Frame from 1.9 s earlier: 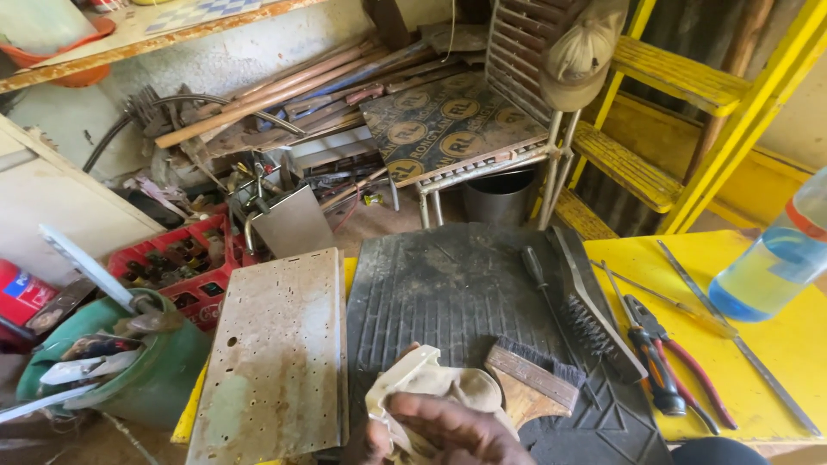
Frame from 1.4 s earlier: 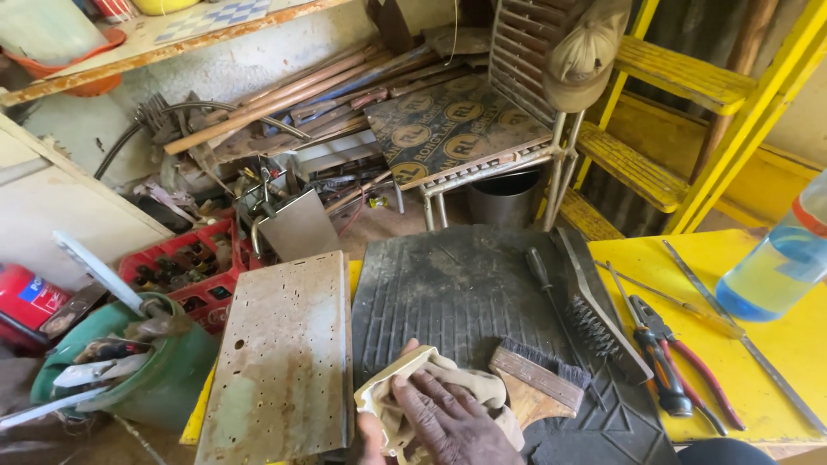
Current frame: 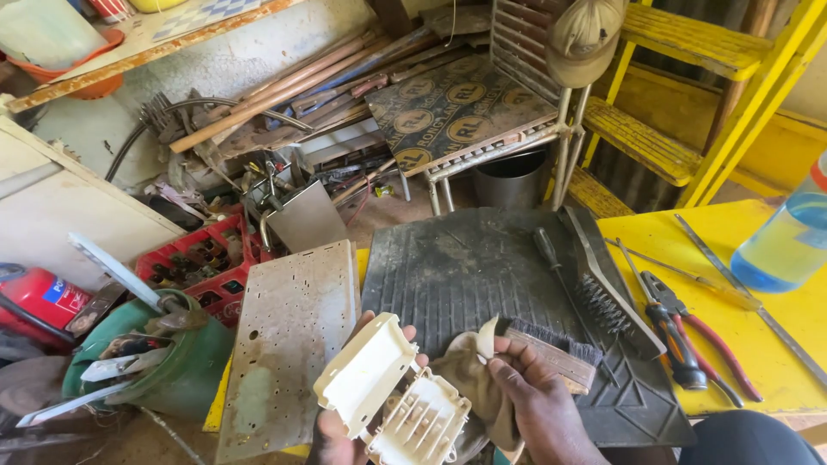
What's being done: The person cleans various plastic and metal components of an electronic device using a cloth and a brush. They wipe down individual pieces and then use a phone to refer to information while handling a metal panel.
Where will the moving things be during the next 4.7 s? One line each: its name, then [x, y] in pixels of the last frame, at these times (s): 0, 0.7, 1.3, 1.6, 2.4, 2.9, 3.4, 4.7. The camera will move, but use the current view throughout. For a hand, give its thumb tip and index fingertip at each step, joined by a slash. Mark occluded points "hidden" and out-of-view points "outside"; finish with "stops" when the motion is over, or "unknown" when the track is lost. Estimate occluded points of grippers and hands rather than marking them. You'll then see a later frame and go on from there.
cream hinged plastic housing: [392, 394] [414, 359] [414, 370] [374, 366] [371, 362] [401, 334] [385, 343] [359, 356]
beige cloth: [476, 381] [474, 418] [468, 401] [467, 378] [447, 410] [450, 397] [453, 385] [442, 375]
left hand: [324, 423]/[375, 319] [363, 359]/[426, 323] [368, 381]/[421, 349] [321, 380]/[378, 328] [317, 385]/[366, 329] [351, 364]/[411, 333] [366, 372]/[396, 341] [309, 380]/[362, 330]
right hand: [497, 362]/[491, 347] [463, 375]/[467, 362] [455, 392]/[459, 344] [432, 430]/[430, 357] [442, 391]/[436, 345] unknown

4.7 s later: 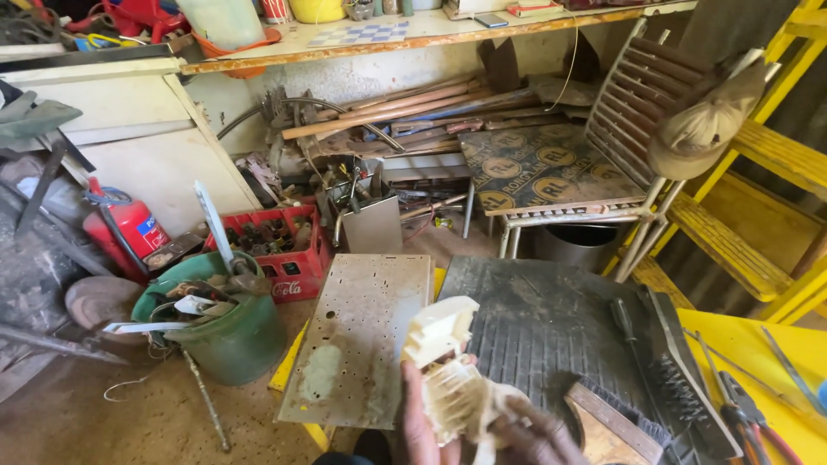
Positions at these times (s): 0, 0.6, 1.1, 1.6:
cream hinged plastic housing: [443, 364] [468, 372] [536, 418] [566, 395]
beige cloth: [495, 411] [587, 404] [603, 397] [511, 425]
left hand: [400, 371]/[445, 343] [414, 362]/[482, 339] [479, 408]/[488, 399] [458, 435]/[464, 414]
right hand: [522, 420]/[528, 406] [582, 431]/[581, 404] [578, 464]/[585, 441] outside

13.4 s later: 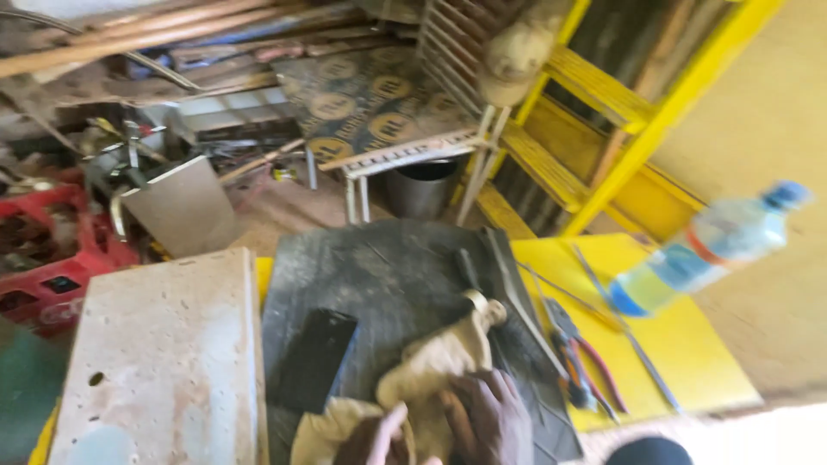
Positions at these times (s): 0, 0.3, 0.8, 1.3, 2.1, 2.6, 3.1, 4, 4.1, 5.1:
beige cloth: [420, 381] [406, 378] [405, 397] [398, 430] [398, 419] [395, 398] [393, 384] [402, 385] [402, 382] [591, 363]
wide wooden paintbrush: hidden [457, 414] [457, 414] [457, 414] [457, 414] [457, 414] [457, 414] [457, 414] [462, 413] [631, 306]
left hand: [437, 455]/[401, 407] [405, 409]/[396, 406] [386, 438]/[382, 429] outside outside unknown
right hand: [443, 399]/[449, 383] [527, 394]/[526, 381] outside/[589, 457] [581, 457]/[572, 442] [591, 457]/[582, 443] [586, 354]/[603, 343] [560, 333]/[553, 321] [501, 386]/[506, 368] [488, 406]/[489, 372] [595, 328]/[601, 314]

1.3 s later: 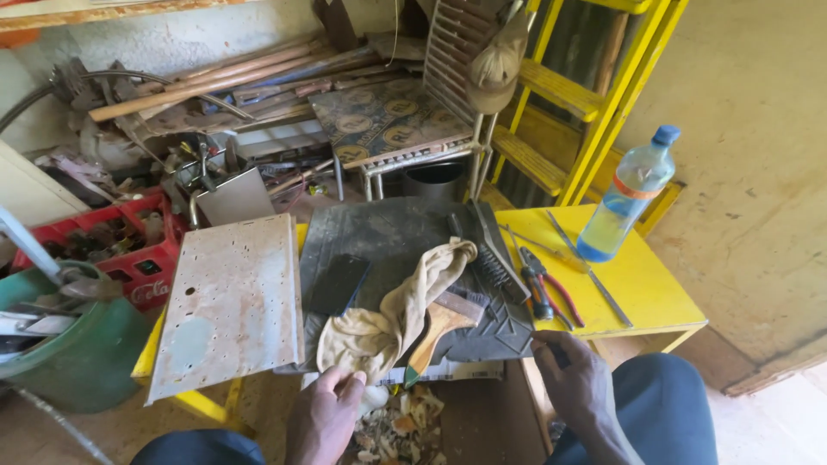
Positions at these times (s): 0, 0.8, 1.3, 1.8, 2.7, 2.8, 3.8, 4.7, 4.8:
beige cloth: [394, 316] [397, 318] [399, 321] [400, 323] [406, 318] [405, 314] [541, 271] [526, 269] [526, 269]
wide wooden paintbrush: [442, 323] [442, 323] [442, 323] [442, 323] [442, 323] [447, 320] [579, 234] [570, 231] [570, 231]
right hand: [538, 345]/[535, 340] [545, 343]/[542, 339] [546, 275]/[566, 275] [535, 273]/[532, 268] [481, 306]/[488, 297] [471, 322]/[474, 301] [561, 264]/[569, 258] unknown

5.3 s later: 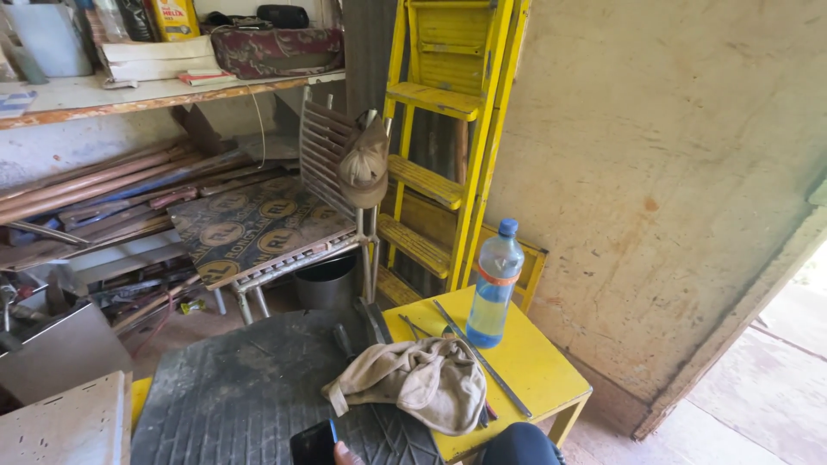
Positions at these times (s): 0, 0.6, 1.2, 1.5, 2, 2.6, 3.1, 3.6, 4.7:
rusty perforated metal panel: [67, 426] [67, 426] outside outside outside outside outside outside outside

